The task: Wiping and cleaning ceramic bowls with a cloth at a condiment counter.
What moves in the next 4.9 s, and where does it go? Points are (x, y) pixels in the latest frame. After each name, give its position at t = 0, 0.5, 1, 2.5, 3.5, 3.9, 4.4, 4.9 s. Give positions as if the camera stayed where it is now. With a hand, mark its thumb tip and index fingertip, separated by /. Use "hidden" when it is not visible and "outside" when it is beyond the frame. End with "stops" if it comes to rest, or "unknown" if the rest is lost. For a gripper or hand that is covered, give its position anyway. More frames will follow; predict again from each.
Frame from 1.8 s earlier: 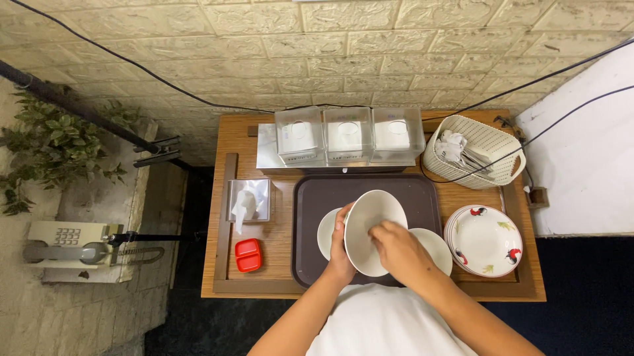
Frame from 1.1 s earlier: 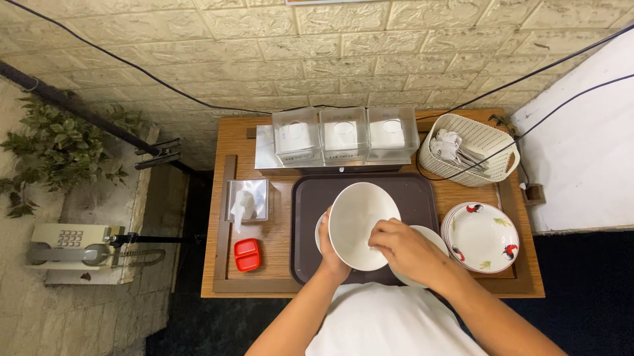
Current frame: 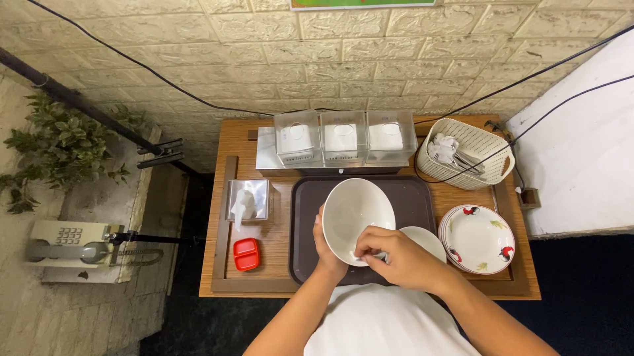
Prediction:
white ceramic bowl: (359, 222) (368, 230) (374, 233) (367, 230) (365, 225) (372, 230) (369, 230) (359, 227)
small white wiping tissue: (357, 256) (361, 188) (346, 241) hidden hidden hidden (346, 255) (377, 233)
left hand: (317, 216)/(339, 199) (330, 220)/(351, 201) (333, 229)/(351, 205) (328, 221)/(348, 205) (326, 215)/(346, 201) (332, 224)/(350, 205) (328, 220)/(351, 210) (323, 218)/(340, 201)
right hand: (365, 261)/(360, 258) (365, 196)/(365, 191) (350, 245)/(347, 240) (352, 247)/(345, 243) (365, 218)/(358, 212) (350, 229)/(347, 223) (354, 265)/(352, 261) (385, 226)/(382, 223)

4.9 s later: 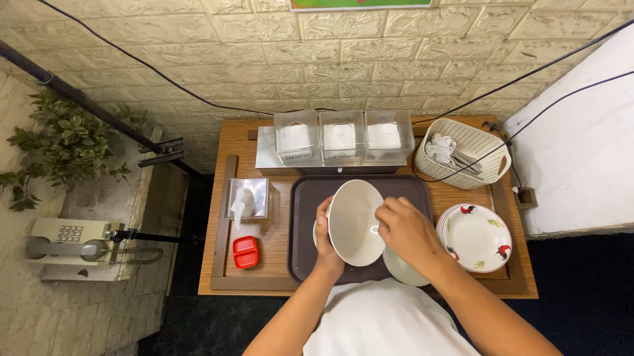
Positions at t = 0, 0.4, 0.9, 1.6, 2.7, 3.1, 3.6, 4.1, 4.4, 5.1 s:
white ceramic bowl: (358, 222) (375, 234) (361, 229) (363, 231) (368, 234) (364, 227) (351, 230) (332, 230) (337, 240) (330, 259)
small white wiping tissue: (375, 229) (376, 222) (377, 211) hidden hidden hidden hidden hidden hidden hidden
left hand: (322, 214)/(339, 198) (335, 226)/(354, 206) (323, 215)/(345, 203) (328, 224)/(346, 206) (329, 222)/(349, 206) (326, 217)/(346, 202) (316, 215)/(336, 203) (297, 219)/(318, 211) (306, 223)/(328, 216) (296, 249)/(321, 236)
right hand: (383, 222)/(381, 219) (352, 232)/(350, 226) (381, 218)/(376, 213) (365, 263)/(356, 259) (366, 254)/(357, 252) (365, 243)/(357, 237) (344, 232)/(339, 224) (309, 239)/(304, 227) (331, 232)/(328, 223) (355, 246)/(358, 253)

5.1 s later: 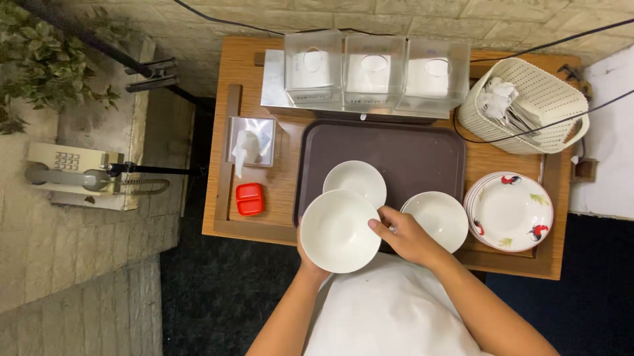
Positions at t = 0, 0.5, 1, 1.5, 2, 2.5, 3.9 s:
white ceramic bowl: (340, 231) (355, 190) (349, 188) (352, 188) (357, 196) stops
white ceramic bowl: (436, 222) (436, 222) (436, 222) (436, 222) (433, 224) (432, 224) (401, 241)
left hand: (303, 216)/(332, 202) (328, 195)/(321, 188) (325, 195)/(316, 186) (345, 201)/(334, 192) (421, 290)/(418, 288) (411, 238)/(397, 243) (370, 221)/(403, 223)
right hand: (371, 223)/(373, 228) (377, 185)/(390, 196) (369, 184)/(384, 194) (368, 184)/(390, 194) (452, 207)/(468, 201) (462, 218)/(469, 223) (390, 246)/(384, 231)

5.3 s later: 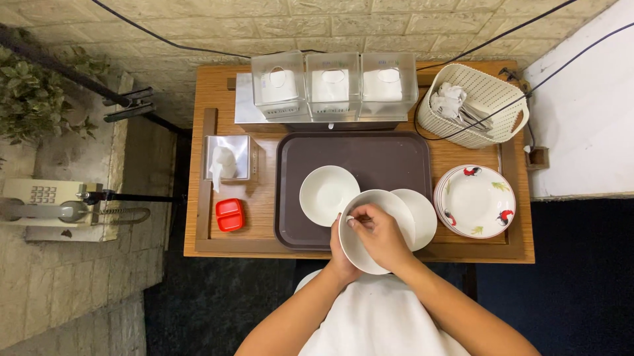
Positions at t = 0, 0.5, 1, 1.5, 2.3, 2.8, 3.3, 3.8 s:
white ceramic bowl: (376, 231) (346, 213) (366, 227) (370, 226) (362, 224) (365, 224) (370, 228) (369, 221)
small white wiping tissue: (351, 219) (352, 258) (347, 247) (343, 236) hidden hidden hidden hidden
left hand: (338, 216)/(367, 215) (312, 207)/(344, 198) (330, 214)/(363, 207) (331, 215)/(359, 212) (325, 213)/(344, 197) (326, 212)/(347, 195) (331, 214)/(353, 197) (337, 214)/(351, 193)
right hand: (351, 222)/(352, 220) (353, 262)/(356, 259) (379, 226)/(371, 221) (345, 237)/(344, 233) (365, 249)/(357, 247) (351, 234)/(347, 229) (362, 214)/(361, 207) (365, 235)/(359, 227)

